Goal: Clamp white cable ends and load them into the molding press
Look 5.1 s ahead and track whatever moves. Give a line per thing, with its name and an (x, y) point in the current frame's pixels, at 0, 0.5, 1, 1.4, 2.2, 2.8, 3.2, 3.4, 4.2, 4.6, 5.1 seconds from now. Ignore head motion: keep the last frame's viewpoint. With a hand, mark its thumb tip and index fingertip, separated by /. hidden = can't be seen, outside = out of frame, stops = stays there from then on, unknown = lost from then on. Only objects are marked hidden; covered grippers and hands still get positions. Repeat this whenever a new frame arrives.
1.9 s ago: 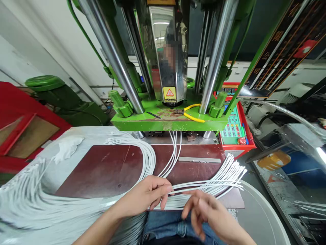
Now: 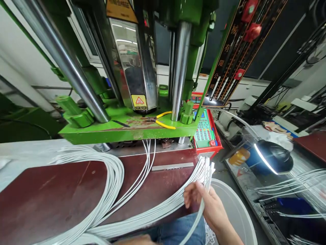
flat metal clamp bar: (173, 166) (173, 166) (173, 166) (170, 167) (184, 175) (183, 176) (186, 175) (186, 176) (187, 176) (185, 178) (184, 178)
bunch of four white cables: (201, 210) (192, 215) (194, 219) (177, 211) (179, 215) (182, 218) (182, 220) (181, 222) (182, 222) (180, 223) (180, 221)
right hand: (197, 181)/(186, 191) (186, 191)/(172, 205) (184, 195)/(172, 186) (170, 172)/(170, 162) (182, 173)/(177, 169) (182, 174)/(176, 170) (185, 172)/(179, 169) (184, 174)/(178, 169) (186, 174)/(179, 170) (185, 176)/(178, 172) (184, 177)/(177, 172)

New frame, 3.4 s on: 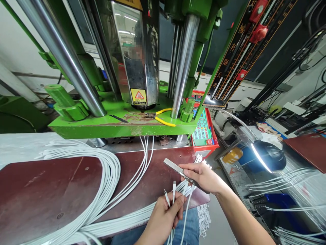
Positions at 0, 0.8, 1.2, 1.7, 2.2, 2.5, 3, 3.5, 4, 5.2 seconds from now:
flat metal clamp bar: (183, 174) (184, 173) (182, 175) (181, 175) (185, 172) (184, 173) (180, 174) (177, 166) (160, 171) (163, 169)
bunch of four white cables: (178, 218) (179, 218) (177, 218) (176, 217) (179, 216) (178, 217) (174, 216) (177, 204) (172, 201) (171, 181)
bunch of four white cables: (134, 179) (134, 179) (134, 179) (134, 179) (134, 179) (134, 179) (134, 179) (134, 179) (138, 175) (139, 171)
left hand: (186, 193)/(185, 205) (181, 193)/(181, 200) (176, 192)/(177, 202) (178, 190)/(176, 201) (175, 190)/(175, 195) (172, 188)/(173, 202) (173, 184)/(171, 197) (158, 179)/(157, 176) (148, 136)/(150, 138) (148, 139)/(150, 140)
right hand: (182, 171)/(176, 167) (184, 172)/(177, 167) (183, 174)/(176, 170) (182, 175)/(174, 169) (187, 173)/(179, 168) (186, 174)/(178, 169) (183, 174)/(174, 168) (181, 172)/(172, 167) (171, 169)/(167, 171) (154, 159)/(154, 156)

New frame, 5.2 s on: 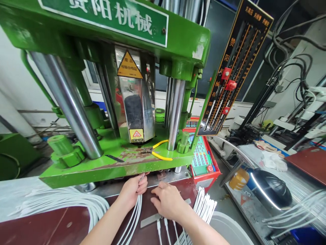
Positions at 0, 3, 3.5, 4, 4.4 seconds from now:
flat metal clamp bar: hidden (145, 175) (159, 218) (167, 221) (168, 218)
bunch of four white cables: (133, 220) (154, 217) outside outside outside
left hand: (146, 173)/(147, 175) (150, 204)/(159, 206) (140, 210)/(145, 220) (147, 215)/(152, 231) (156, 219)/(159, 237)
right hand: (152, 199)/(151, 195) (159, 157)/(159, 163) (178, 226)/(170, 205) (183, 237)/(174, 204) outside/(160, 224)

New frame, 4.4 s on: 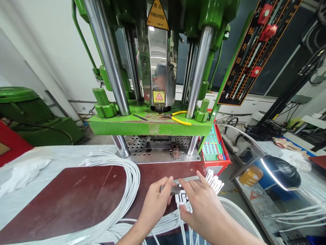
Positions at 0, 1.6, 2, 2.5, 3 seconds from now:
flat metal clamp bar: (182, 181) (184, 158) (172, 166) (173, 166) (176, 166)
bunch of four white cables: (178, 198) (178, 198) (178, 198) (178, 198) (186, 209)
bunch of four white cables: (186, 228) (134, 195) (112, 162) hidden hidden
left hand: (174, 178)/(175, 192) (142, 190)/(153, 196) (104, 160)/(96, 173) outside outside
right hand: (183, 200)/(176, 183) (183, 159)/(185, 159) (174, 167)/(174, 165) (179, 173)/(178, 169) (183, 182)/(181, 181)

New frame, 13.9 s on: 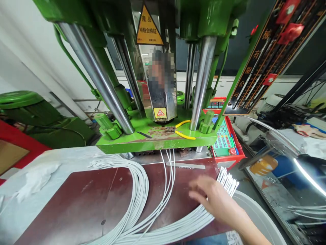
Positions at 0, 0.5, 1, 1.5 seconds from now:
flat metal clamp bar: (185, 165) (190, 180) (198, 179) (198, 179)
right hand: (192, 194)/(190, 189) (197, 178)/(195, 174) (237, 203)/(234, 199) outside

